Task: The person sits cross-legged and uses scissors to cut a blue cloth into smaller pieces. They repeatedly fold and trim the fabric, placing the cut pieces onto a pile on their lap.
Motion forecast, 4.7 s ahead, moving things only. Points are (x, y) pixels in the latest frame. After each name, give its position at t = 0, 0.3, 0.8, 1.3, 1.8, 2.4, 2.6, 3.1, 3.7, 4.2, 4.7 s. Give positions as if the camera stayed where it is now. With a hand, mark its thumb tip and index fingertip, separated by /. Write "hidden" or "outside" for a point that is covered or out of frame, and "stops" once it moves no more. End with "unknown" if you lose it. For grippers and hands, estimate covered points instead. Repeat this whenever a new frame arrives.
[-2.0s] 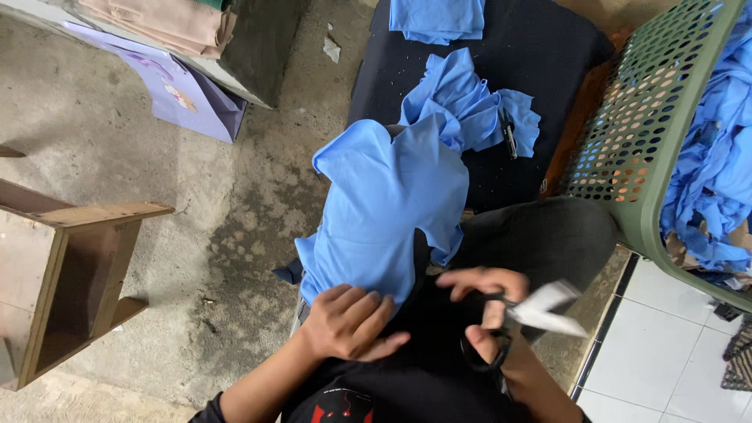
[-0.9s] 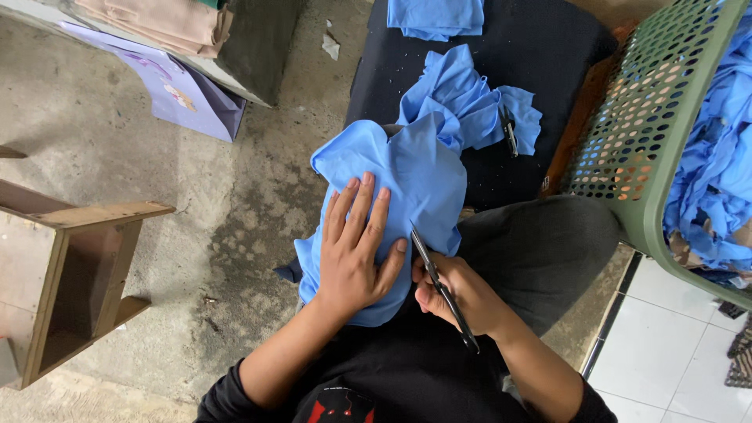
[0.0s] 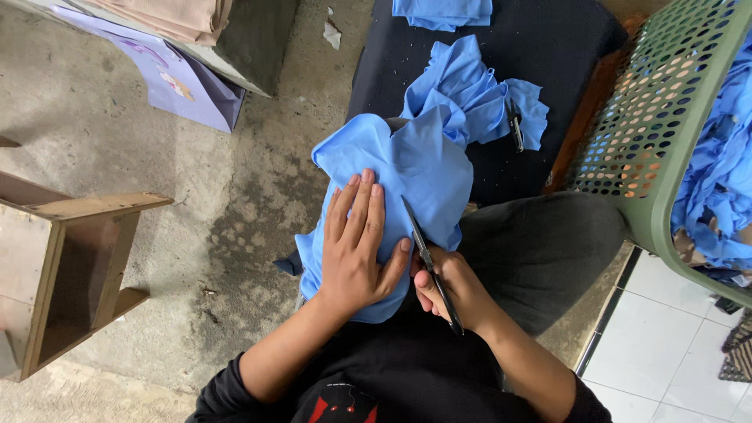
large black-handled scissors: (431, 268) (432, 270) (449, 286) (438, 263) (432, 246) (428, 247) (430, 252) (459, 277) (502, 251) (496, 285) (454, 274)
large light blue cloth: (382, 214) (384, 216) (382, 230) (374, 228) (367, 228) (367, 228) (366, 229) (362, 220) (351, 230) (361, 230) (371, 259)
left hand: (406, 238)/(380, 186) (405, 237)/(379, 187) (381, 176)/(364, 119) (361, 150)/(359, 159) (352, 148)/(356, 157) (349, 146)/(354, 155) (351, 149)/(353, 159) (416, 254)/(382, 248) (372, 284)/(351, 291) (388, 252)/(371, 230) (376, 188)/(370, 189)
right hand: (411, 270)/(416, 286) (419, 272)/(415, 288) (461, 305)/(426, 296) (432, 265)/(414, 279) (430, 242)/(416, 275) (408, 244)/(412, 273) (423, 254)/(414, 275) (470, 287)/(436, 283) (462, 241)/(492, 237) (457, 306)/(460, 280) (436, 283)/(436, 286)

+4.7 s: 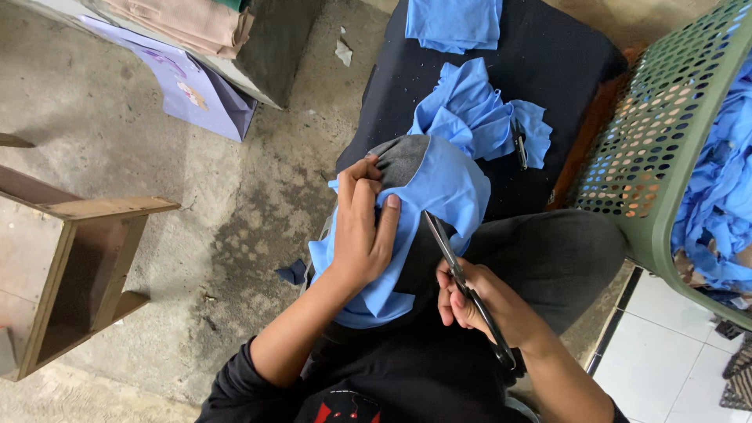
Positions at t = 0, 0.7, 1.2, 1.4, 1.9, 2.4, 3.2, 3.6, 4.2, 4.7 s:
large black-handled scissors: (462, 282) (425, 254) (418, 257) (416, 254) (416, 251) (416, 248) (435, 253) (572, 262) outside (668, 49)
large light blue cloth: (382, 264) (377, 265) (374, 268) (373, 270) (373, 270) (374, 271) (373, 268) (366, 267) (415, 260) (528, 103)
small light blue cloth offcut: (454, 188) (454, 188) (454, 188) (454, 188) (454, 188) (454, 188) (454, 188) (454, 188) (576, 144) (581, 61)
left hand: (390, 197)/(383, 197) (387, 200)/(379, 205) (386, 199)/(380, 203) (384, 198)/(377, 204) (384, 198)/(376, 206) (384, 198)/(377, 204) (359, 196)/(363, 204) (380, 192)/(369, 177) (501, 118)/(501, 123) outside
right hand: (444, 291)/(443, 294) (434, 255)/(431, 278) (439, 259)/(430, 278) (443, 254)/(429, 278) (439, 255)/(430, 276) (431, 254)/(428, 276) (439, 255)/(432, 276) (465, 243)/(507, 236) (626, 105)/(668, 115) (584, 82)/(605, 71)

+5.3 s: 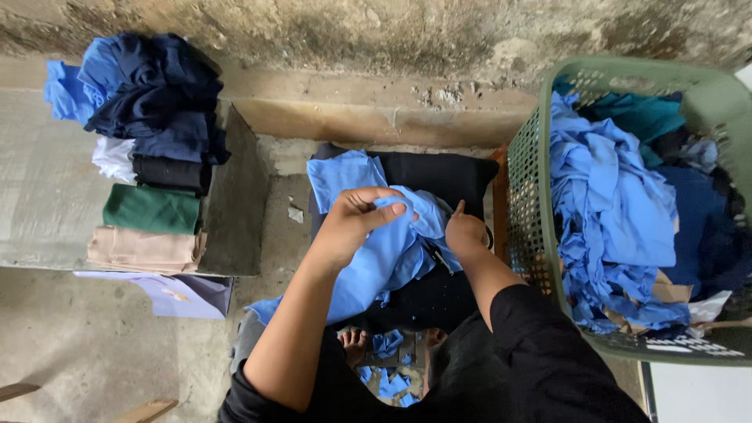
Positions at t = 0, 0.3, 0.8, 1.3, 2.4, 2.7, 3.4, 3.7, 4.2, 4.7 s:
large light blue cloth: (368, 264) (371, 247) (361, 235) (355, 265) (339, 299) (341, 301) stops
small black thread snips: (437, 256) (439, 247) (443, 230) (448, 208) (446, 254) (446, 258) (436, 259) (436, 259) (439, 257) (443, 256)
left hand: (415, 203)/(416, 196) (376, 174)/(386, 177) (353, 165)/(366, 164) (372, 188)/(377, 183) (429, 228)/(428, 224) (432, 226)/(432, 223) (422, 223)/(420, 223) (422, 223)/(422, 223) (420, 221)/(420, 222) (425, 225)/(426, 224)
right hand: (458, 225)/(465, 204) (435, 246)/(445, 251) (412, 273)/(427, 259) (452, 215)/(439, 202) (457, 238)/(427, 271) (457, 240)/(428, 275) (450, 246)/(437, 282) (450, 243)/(434, 280) (449, 243)/(430, 279) (454, 235)/(432, 275)

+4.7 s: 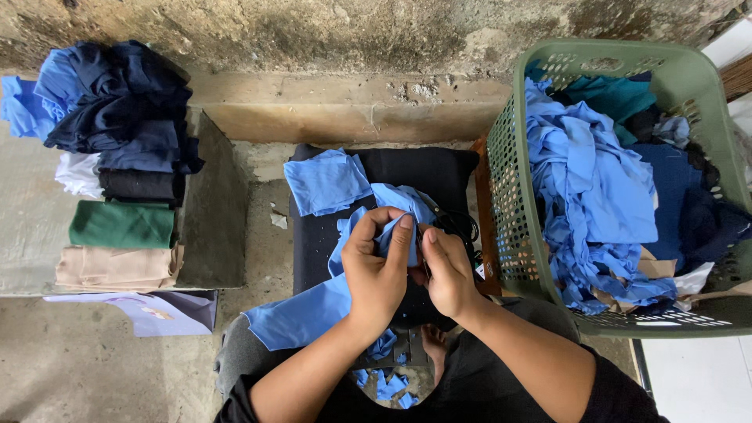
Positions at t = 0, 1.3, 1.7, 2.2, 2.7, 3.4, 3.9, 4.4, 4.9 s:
large light blue cloth: (322, 305) (321, 306) (321, 305) (321, 306) (380, 256) (389, 226) (398, 236) (378, 225) (245, 285)
small black thread snips: (422, 249) (420, 248) (422, 247) (423, 248) (450, 208) (489, 203) (504, 198) (461, 193) (383, 276)
left hand: (399, 217)/(400, 217) (396, 215)/(399, 217) (400, 215)/(403, 215) (400, 215)/(402, 214) (388, 199)/(388, 196) (325, 175)/(335, 182) (380, 216)/(377, 205) (336, 186)/(343, 190) (161, 281)/(165, 268)
right hand: (430, 226)/(412, 269) (428, 226)/(413, 269) (428, 227)/(415, 272) (426, 221)/(416, 267) (409, 232)/(449, 228) (440, 219)/(488, 229) (447, 212)/(491, 228) (423, 219)/(461, 228) (349, 304)/(377, 311)

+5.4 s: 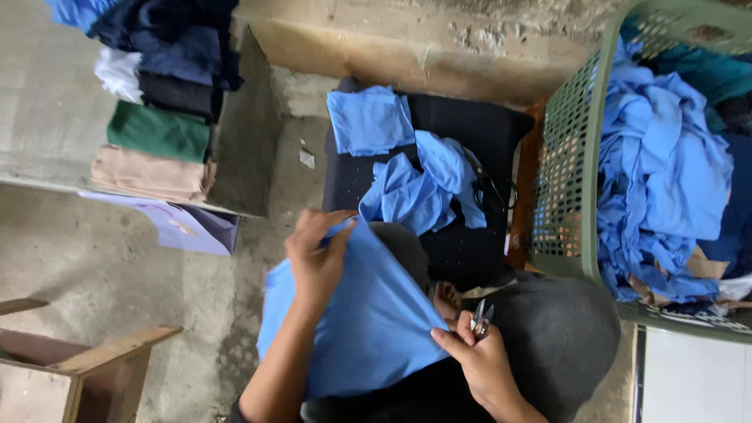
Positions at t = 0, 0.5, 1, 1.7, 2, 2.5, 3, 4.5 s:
large light blue cloth: (358, 315) (360, 315) (357, 316) (358, 299) (352, 317) (345, 319) (349, 313) (339, 307)
small black thread snips: (481, 320) (457, 327) (440, 340) (435, 313) (431, 319) (429, 332) (429, 345) (394, 302)
left hand: (351, 221)/(354, 216) (364, 215)/(360, 217) (327, 208)/(343, 210) (358, 316)/(332, 280) (353, 337)/(319, 287) (331, 239)/(329, 235) (325, 216)/(322, 219) (376, 292)/(333, 252)
right hand: (435, 334)/(473, 346) (418, 342)/(450, 352) (426, 333)/(435, 352) (403, 312)/(428, 319) (398, 313)/(431, 326) (402, 319)/(431, 340) (408, 334)/(429, 351) (403, 300)/(407, 329)

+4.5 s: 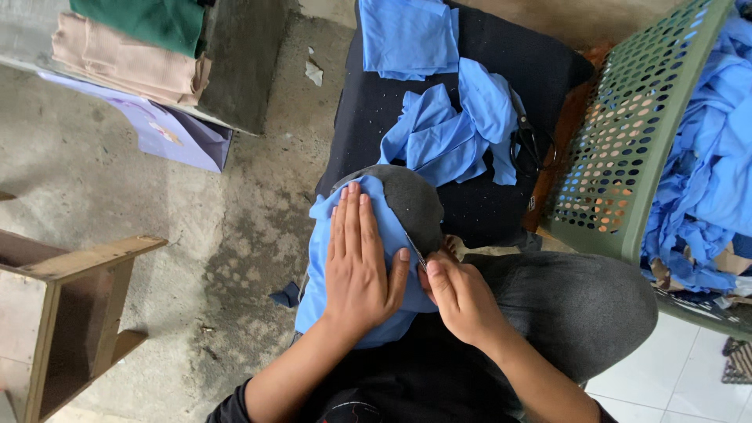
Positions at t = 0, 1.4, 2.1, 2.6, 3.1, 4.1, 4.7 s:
small black thread snips: (421, 261) (415, 252) (414, 254) (413, 254) (414, 252) (411, 245) (413, 246)
right hand: (433, 261)/(429, 291) (428, 255)/(422, 276) (427, 257)/(414, 260) (431, 259)/(414, 261) (429, 257)/(417, 262) (426, 250)/(418, 271) (425, 244)/(422, 281)

